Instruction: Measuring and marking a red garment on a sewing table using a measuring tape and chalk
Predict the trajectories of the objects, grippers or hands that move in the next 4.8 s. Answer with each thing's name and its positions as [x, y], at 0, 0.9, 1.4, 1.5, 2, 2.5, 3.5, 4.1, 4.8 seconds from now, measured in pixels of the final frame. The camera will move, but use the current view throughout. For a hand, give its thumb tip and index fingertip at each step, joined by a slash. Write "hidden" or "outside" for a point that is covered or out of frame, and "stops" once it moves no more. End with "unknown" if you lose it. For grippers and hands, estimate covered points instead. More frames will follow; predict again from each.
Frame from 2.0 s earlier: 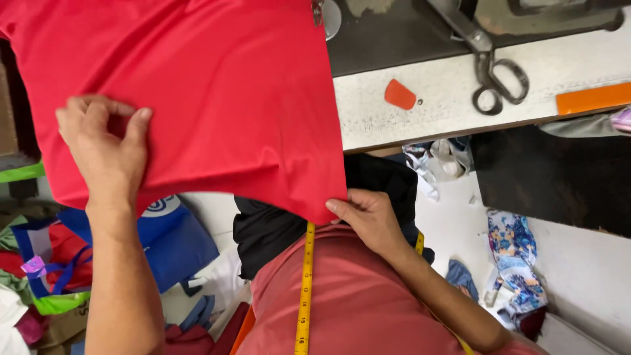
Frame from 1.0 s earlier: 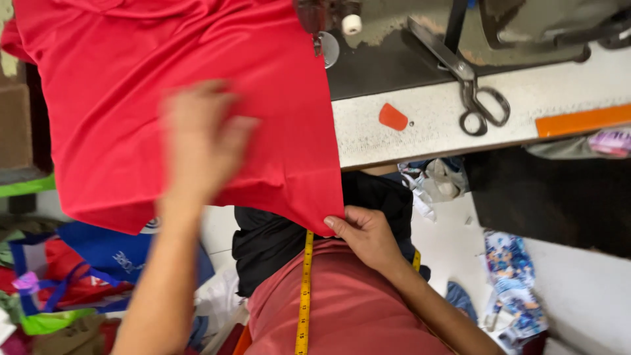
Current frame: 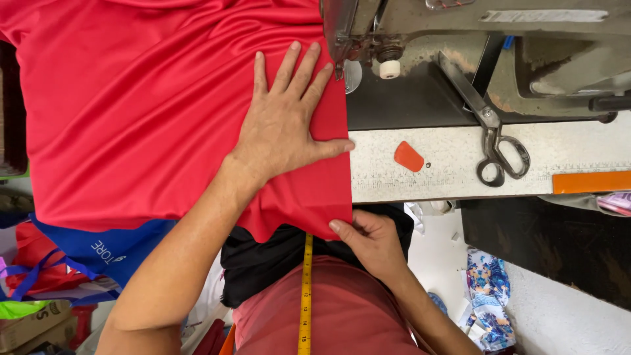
red garment: [182, 110] [182, 128] [181, 118] [182, 124] [184, 136] [193, 137] [189, 121] [184, 115] [176, 104]
left hand: [354, 147]/[328, 65] [313, 157]/[297, 96] [343, 172]/[321, 95] [345, 166]/[321, 89] [338, 212]/[334, 201] [336, 206]/[332, 204] [325, 144]/[307, 144] [351, 183]/[329, 106] [347, 169]/[325, 90]
right hand: [333, 224]/[328, 220] [327, 221]/[321, 222] [334, 217]/[329, 216] [336, 220]/[332, 216] [385, 229]/[383, 219] [390, 212]/[386, 206] [350, 220]/[344, 197] [398, 207]/[402, 192] [560, 117]/[605, 89]

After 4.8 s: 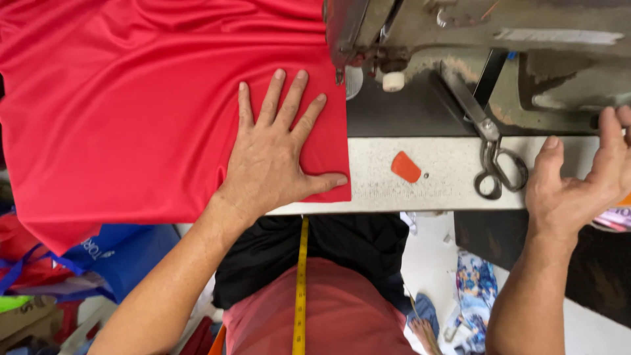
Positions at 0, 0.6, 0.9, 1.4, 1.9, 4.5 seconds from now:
red garment: [168, 110] [166, 106] [164, 104] [162, 97] [157, 94] [180, 61]
left hand: [343, 182]/[323, 100] [343, 161]/[321, 79] [345, 150]/[321, 67] [344, 135]/[318, 50] [344, 119]/[316, 36] [321, 116]/[290, 35]
right hand: [558, 140]/[605, 115] [559, 140]/[604, 115] [559, 141]/[604, 115] [562, 141]/[604, 116] [564, 144]/[600, 118] outside

